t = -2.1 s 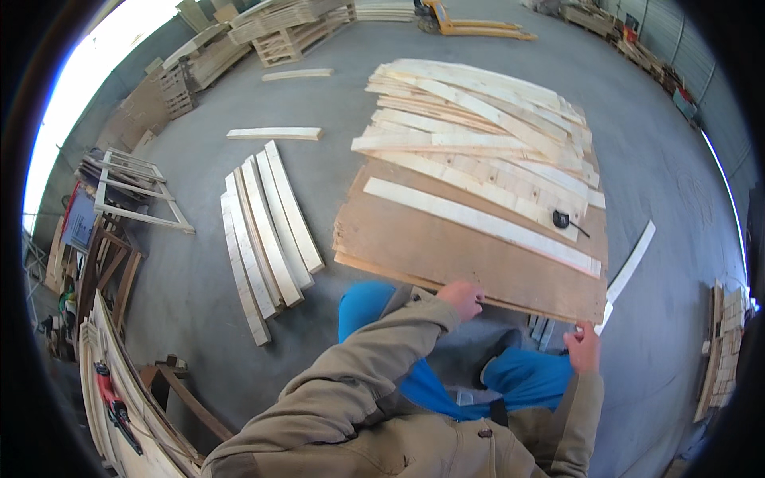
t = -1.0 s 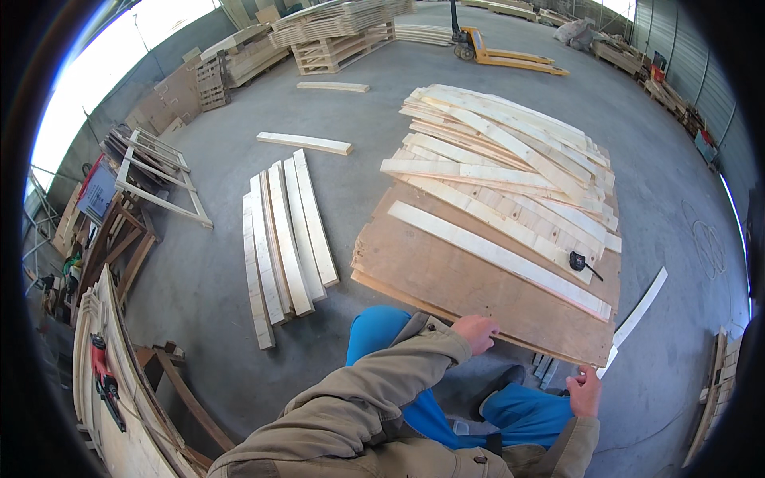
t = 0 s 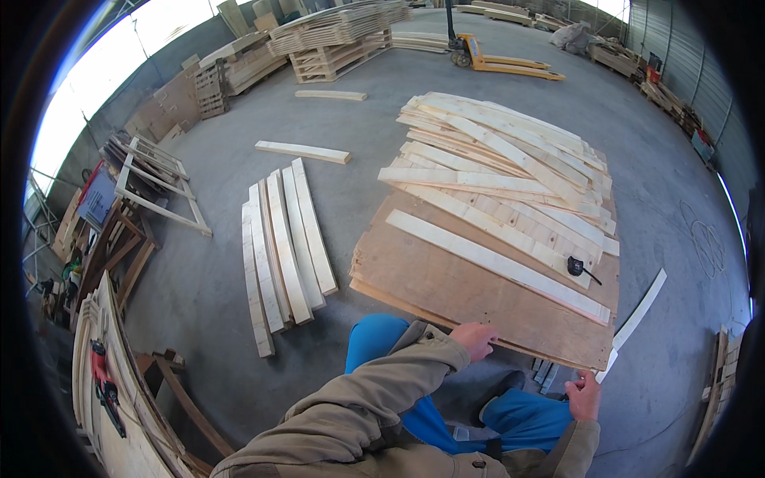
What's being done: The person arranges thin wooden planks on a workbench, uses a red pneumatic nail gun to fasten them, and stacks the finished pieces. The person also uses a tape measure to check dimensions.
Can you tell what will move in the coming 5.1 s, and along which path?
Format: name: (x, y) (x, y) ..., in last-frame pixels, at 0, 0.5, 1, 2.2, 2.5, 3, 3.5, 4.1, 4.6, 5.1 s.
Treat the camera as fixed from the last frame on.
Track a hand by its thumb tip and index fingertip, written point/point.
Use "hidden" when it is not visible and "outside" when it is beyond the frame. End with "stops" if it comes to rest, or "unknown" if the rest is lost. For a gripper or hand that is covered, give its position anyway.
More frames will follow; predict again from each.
left hand: (490, 350)/(493, 340) (489, 350)/(492, 341) (489, 351)/(492, 341) (492, 352)/(492, 340) (492, 354)/(493, 342) (494, 354)/(494, 341) (493, 353)/(494, 341) (491, 350)/(491, 338) (492, 356)/(494, 340) (492, 382)/(500, 362)
right hand: (569, 386)/(579, 374) (567, 386)/(579, 373) (567, 387)/(579, 374) (567, 386)/(579, 373) (568, 386)/(579, 373) (568, 387)/(579, 374) (567, 386)/(579, 374) (563, 385)/(576, 373) (572, 375)/(585, 359) (540, 298)/(550, 274)

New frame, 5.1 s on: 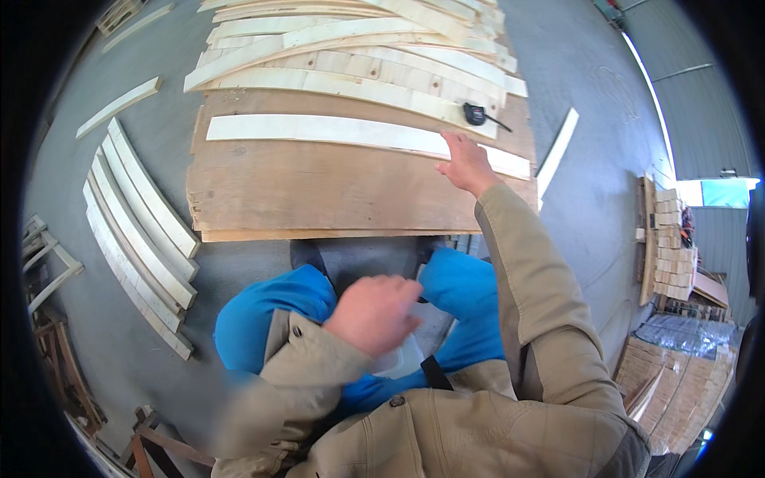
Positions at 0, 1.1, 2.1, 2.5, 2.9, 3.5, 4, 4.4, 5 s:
speckled thin wooden plank: (373, 133) (356, 150) (364, 175) (363, 181) (388, 188) (388, 157) (362, 153) stops
black tape measure: (475, 114) (475, 114) (475, 114) (475, 114) (475, 114) (475, 114) (475, 114) (471, 115) (523, 139)
left hand: (415, 321)/(416, 292) (421, 337)/(423, 304) (421, 338)/(422, 307) (422, 338)/(424, 307) (416, 339)/(420, 306) (416, 345)/(420, 307) (419, 341)/(421, 304) (415, 316)/(413, 280) (406, 308)/(404, 276)
right hand: (438, 167)/(445, 133) (407, 165)/(407, 157) (406, 194)/(403, 184) (404, 202)/(399, 178) (403, 203)/(397, 180) (398, 185)/(399, 150) (447, 134)/(469, 109) (463, 124)/(479, 109) (512, 142)/(530, 131)

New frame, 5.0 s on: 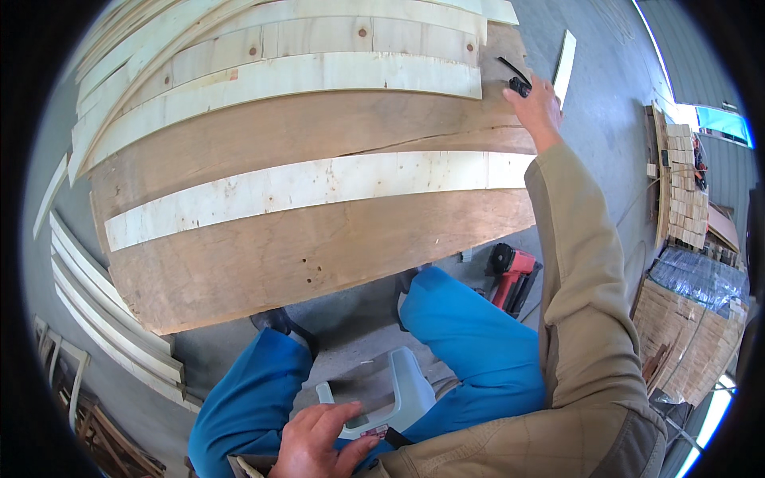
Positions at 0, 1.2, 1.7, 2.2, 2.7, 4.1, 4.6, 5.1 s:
thin wooden plank with tan patch: (292, 73) (252, 83) (235, 158) (240, 165) (234, 161) (283, 218) (261, 246) (266, 213)
left hand: (370, 439)/(359, 409) (376, 451)/(364, 416) (393, 450)/(380, 419) (385, 420)/(368, 405) (393, 425)/(376, 408) (160, 358)/(183, 318) (132, 395)/(152, 373) (185, 360)/(189, 334)
right hand: (504, 92)/(528, 74) (418, 93)/(398, 60) (458, 154)/(446, 119) (356, 236)/(376, 210) (359, 244)/(374, 245) (508, 380)/(534, 359) (468, 417)/(492, 423) (515, 314)/(519, 306)

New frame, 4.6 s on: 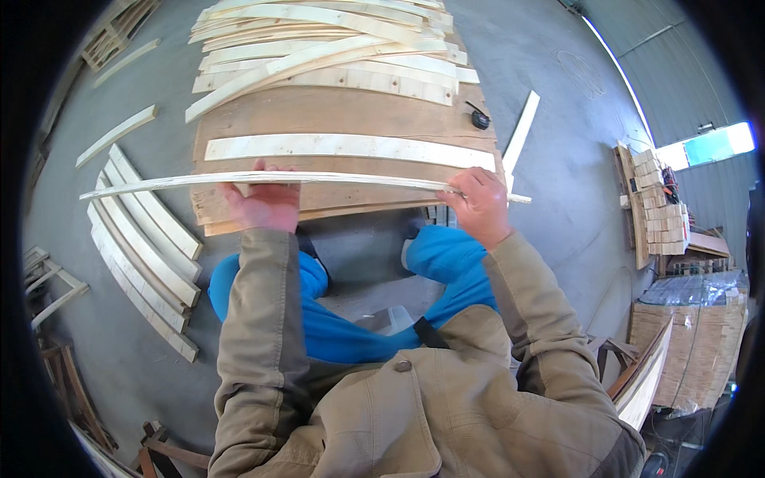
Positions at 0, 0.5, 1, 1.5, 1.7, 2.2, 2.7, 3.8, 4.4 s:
thin wooden plank with tan patch: (323, 178) (324, 165) (326, 165) (300, 163) (292, 158) (331, 179) (313, 158) (367, 179) (342, 191)
left hand: (217, 184)/(261, 163) (287, 166)/(293, 162) (293, 167)/(298, 165) (306, 165)/(311, 169) (315, 163)/(321, 170) (317, 174)/(319, 180) (321, 172)/(330, 176) (285, 163)/(303, 173) (298, 176)/(304, 176)
right hand: (441, 194)/(453, 188) (461, 169)/(465, 173) (420, 172)/(434, 149) (373, 193)/(355, 164) (395, 192)/(367, 173) (413, 201)/(392, 189) (426, 198)/(402, 181) (390, 179)/(378, 172) (393, 210)/(380, 189)

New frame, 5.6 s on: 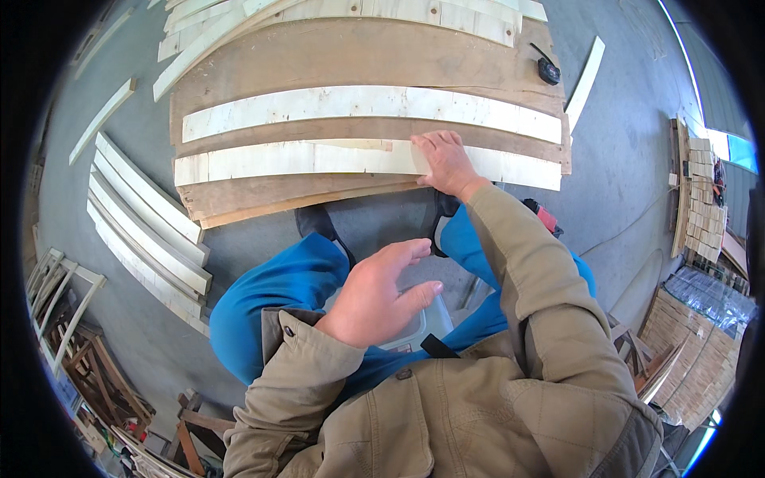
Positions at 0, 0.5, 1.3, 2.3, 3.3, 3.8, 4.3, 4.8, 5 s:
thin wooden plank with dark knots: (349, 6) (349, 6) (349, 6) (349, 6) (339, 10) (337, 27) (352, 36) (352, 40) (342, 42)
left hand: (433, 290)/(425, 243) (435, 294)/(430, 248) (433, 303)/(428, 259) (434, 314)/(428, 265) (402, 274)/(394, 216) (417, 282)/(410, 224) (416, 275)/(409, 214) (420, 267)/(416, 211) (418, 261)/(414, 202)
right hand: (422, 179)/(414, 139) (421, 176)/(421, 138) (414, 148)/(417, 148) (479, 67)/(490, 55) (431, 38)/(439, 16) (428, 38)/(437, 44) (439, 29)/(455, 42) (434, 39)/(459, 44) (426, 27)/(441, 31)

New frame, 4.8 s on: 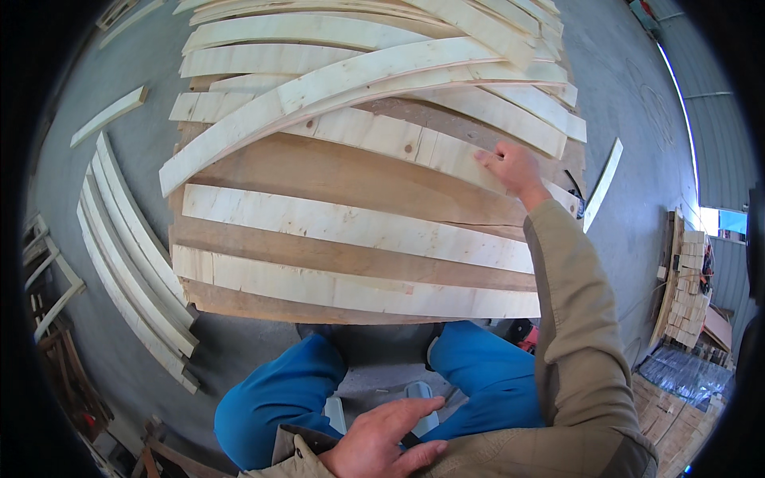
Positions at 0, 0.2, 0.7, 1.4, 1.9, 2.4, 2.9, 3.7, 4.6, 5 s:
bunch of thin wooden planks: (335, 85) (335, 85) (335, 78) (302, 160) (373, 351) (413, 336) (423, 334) (433, 380) (418, 368) (407, 384)
left hand: (436, 449)/(440, 404) (436, 448)/(441, 401) (424, 445)/(426, 395) (410, 458)/(405, 416) (261, 376)/(212, 325) (240, 382)/(226, 337) (239, 398)/(236, 375) (238, 409)/(247, 367) (276, 321)/(269, 290) (279, 366)/(278, 296)
right hand: (475, 157)/(498, 164) (472, 143)/(483, 146) (400, 74)/(397, 79) (400, 119)/(402, 117) (400, 199)/(395, 188) (387, 262)/(378, 253) (423, 246)/(400, 240) (458, 265)/(438, 257) (496, 308)/(485, 295) (487, 301)/(474, 288)

